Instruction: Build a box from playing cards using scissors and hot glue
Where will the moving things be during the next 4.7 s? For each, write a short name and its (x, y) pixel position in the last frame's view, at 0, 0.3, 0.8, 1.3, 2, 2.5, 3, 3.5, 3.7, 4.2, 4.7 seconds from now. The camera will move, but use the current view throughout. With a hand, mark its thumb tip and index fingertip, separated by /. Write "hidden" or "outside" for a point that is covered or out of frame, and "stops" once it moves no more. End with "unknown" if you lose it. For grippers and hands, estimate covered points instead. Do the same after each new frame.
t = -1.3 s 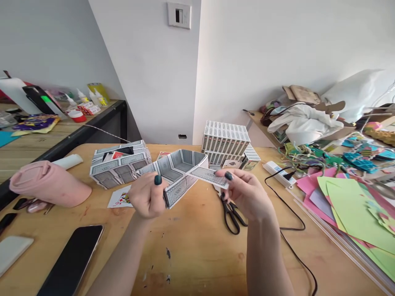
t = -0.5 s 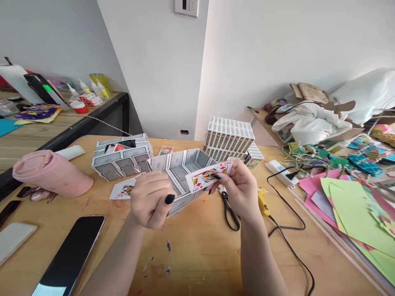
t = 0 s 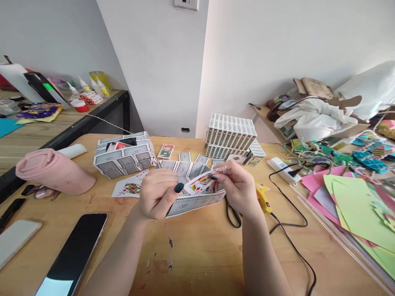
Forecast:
open box made of playing cards: (188, 191) (192, 196) (195, 198) (196, 217) (195, 211) (203, 210) (201, 212) (201, 212) (201, 212) (205, 215) (206, 216)
diamond face playing card: (204, 183) (204, 188) (205, 191) (199, 177) (203, 166) (204, 167) (204, 169) (204, 169) (202, 170) (206, 173) (207, 173)
left hand: (180, 187)/(177, 203) (185, 185)/(171, 202) (191, 186)/(174, 200) (185, 167)/(174, 191) (161, 160)/(178, 167) (174, 171)/(188, 171) (176, 172)/(189, 175) (176, 172)/(189, 175) (176, 171)/(187, 175) (178, 171)/(190, 174) (180, 171)/(192, 174)
right hand: (215, 174)/(213, 178) (214, 178)/(210, 184) (218, 181)/(209, 188) (195, 187)/(194, 188) (200, 168)/(201, 169) (202, 169)/(202, 169) (200, 172)/(201, 174) (200, 172)/(201, 175) (199, 174)/(199, 175) (206, 177)/(208, 178) (206, 178)/(210, 180)

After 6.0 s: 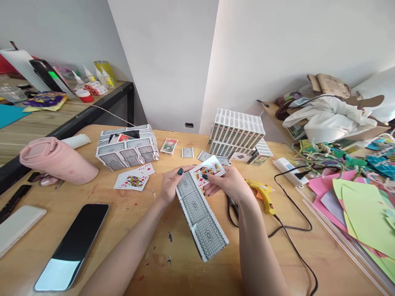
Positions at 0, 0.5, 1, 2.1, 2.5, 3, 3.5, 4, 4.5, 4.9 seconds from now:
open box made of playing cards: (202, 215) (203, 217) (204, 217) (204, 217) (204, 214) (202, 213) (197, 177) (198, 177) (200, 178) (196, 158)
diamond face playing card: (207, 172) (208, 173) (208, 173) (207, 173) (205, 170) (204, 170) (188, 150) (190, 154) (186, 157) (167, 159)
left hand: (182, 170)/(194, 169) (184, 169)/(194, 170) (183, 168)/(195, 171) (186, 171)/(195, 171) (182, 168)/(193, 168) (177, 166)/(190, 169) (171, 166)/(180, 158) (195, 193)/(193, 164) (190, 173)/(191, 168) (186, 165)/(184, 161)
right hand: (204, 176)/(205, 182) (203, 177)/(204, 182) (204, 177)/(205, 184) (205, 178)/(212, 186) (201, 175)/(199, 181) (199, 177)/(196, 179) (198, 189)/(201, 166) (199, 188)/(197, 166) (202, 186)/(199, 162) (201, 165)/(211, 157)

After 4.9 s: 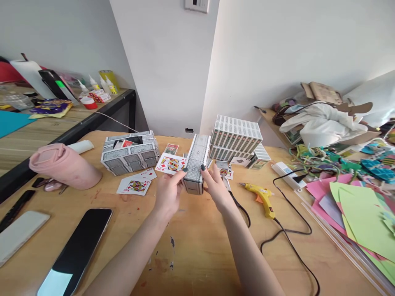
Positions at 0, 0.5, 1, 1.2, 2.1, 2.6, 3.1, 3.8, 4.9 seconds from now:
open box made of playing cards: (197, 164) (202, 171) (203, 169) (203, 167) (199, 170) (193, 173) (191, 173) (184, 173) (177, 166)
diamond face playing card: (171, 164) (182, 174) (191, 173) (199, 178) (202, 181) (201, 184) (201, 182) (203, 176) (210, 178)
left hand: (189, 170)/(187, 166) (193, 181)/(194, 188) (197, 184)/(194, 196) (203, 189)/(203, 185) (193, 177)/(197, 176) (196, 175)/(196, 181) (194, 178)/(197, 181) (199, 183)/(202, 180) (207, 193)/(210, 177)
right hand: (202, 170)/(211, 162) (198, 177)/(201, 168) (198, 177)/(200, 168) (199, 177)/(200, 169) (204, 175)/(206, 175) (199, 176)/(202, 180) (202, 185)/(200, 181) (206, 174)/(210, 177) (205, 177)/(204, 176)

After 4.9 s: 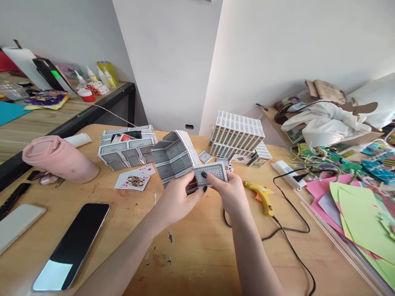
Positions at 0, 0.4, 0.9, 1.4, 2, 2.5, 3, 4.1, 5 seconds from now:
open box made of playing cards: (177, 161) (182, 172) (185, 175) (185, 176) (185, 176) (185, 176) (185, 176) (182, 175) (188, 172)
diamond face playing card: (210, 174) (211, 179) (213, 185) (211, 185) (210, 184) (212, 185) (211, 184) (211, 187) (203, 190)
left hand: (207, 189)/(210, 173) (199, 195)/(203, 189) (203, 197)/(202, 188) (202, 198)/(202, 189) (201, 198)/(203, 188) (202, 198)/(203, 187) (202, 199)/(202, 188) (208, 197)/(203, 194) (198, 188)/(191, 200)
right hand: (205, 173)/(204, 172) (207, 181)/(205, 182) (209, 187)/(208, 188) (211, 186)/(212, 192) (211, 186)/(211, 191) (212, 186)/(214, 191) (211, 186)/(213, 191) (207, 185)/(206, 183) (204, 188)/(202, 189)

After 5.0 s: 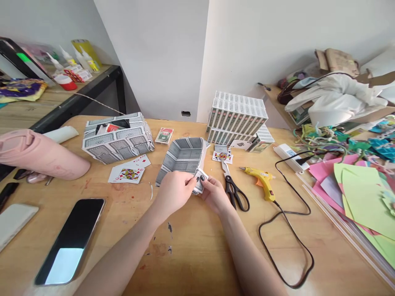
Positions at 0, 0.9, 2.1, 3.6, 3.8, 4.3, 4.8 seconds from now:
open box made of playing cards: (183, 162) (189, 158) (180, 164) (181, 181) (180, 180) (211, 165) (207, 163)
diamond face playing card: (200, 180) (205, 181) (200, 186) (204, 191) (202, 189) (204, 190) (197, 186)
left hand: (195, 179)/(187, 192) (196, 178)/(193, 188) (196, 173)/(184, 188) (197, 180)/(189, 201) (205, 189)/(200, 201) (200, 180)/(194, 194) (191, 169)/(187, 179)
right hand: (201, 178)/(200, 179) (203, 180)/(211, 188) (200, 181)/(207, 188) (208, 176)/(208, 186) (210, 176)/(210, 186) (217, 182)/(212, 164) (211, 182)/(214, 164)

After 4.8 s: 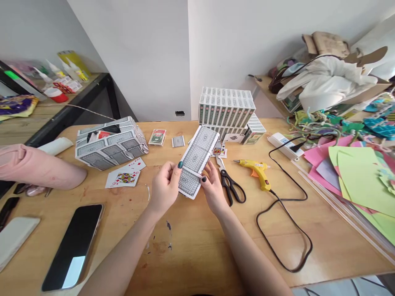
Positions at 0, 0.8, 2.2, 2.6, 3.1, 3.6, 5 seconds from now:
open box made of playing cards: (197, 159) (198, 159) (194, 163) (194, 163) (194, 163) (194, 162) (214, 156)
diamond face playing card: (189, 183) (191, 183) (189, 189) (191, 190) (191, 189) (189, 188) (187, 170)
left hand: (181, 166)/(178, 177) (201, 189)/(200, 178) (185, 172)/(178, 189) (184, 177)/(184, 187) (189, 178)/(183, 185) (193, 191)/(193, 187) (188, 177)/(189, 159)
right hand: (202, 177)/(207, 159) (207, 181)/(205, 158) (200, 183)/(200, 159) (201, 181)/(198, 161) (201, 181)/(200, 161) (201, 183)/(205, 156) (213, 170)/(217, 158)

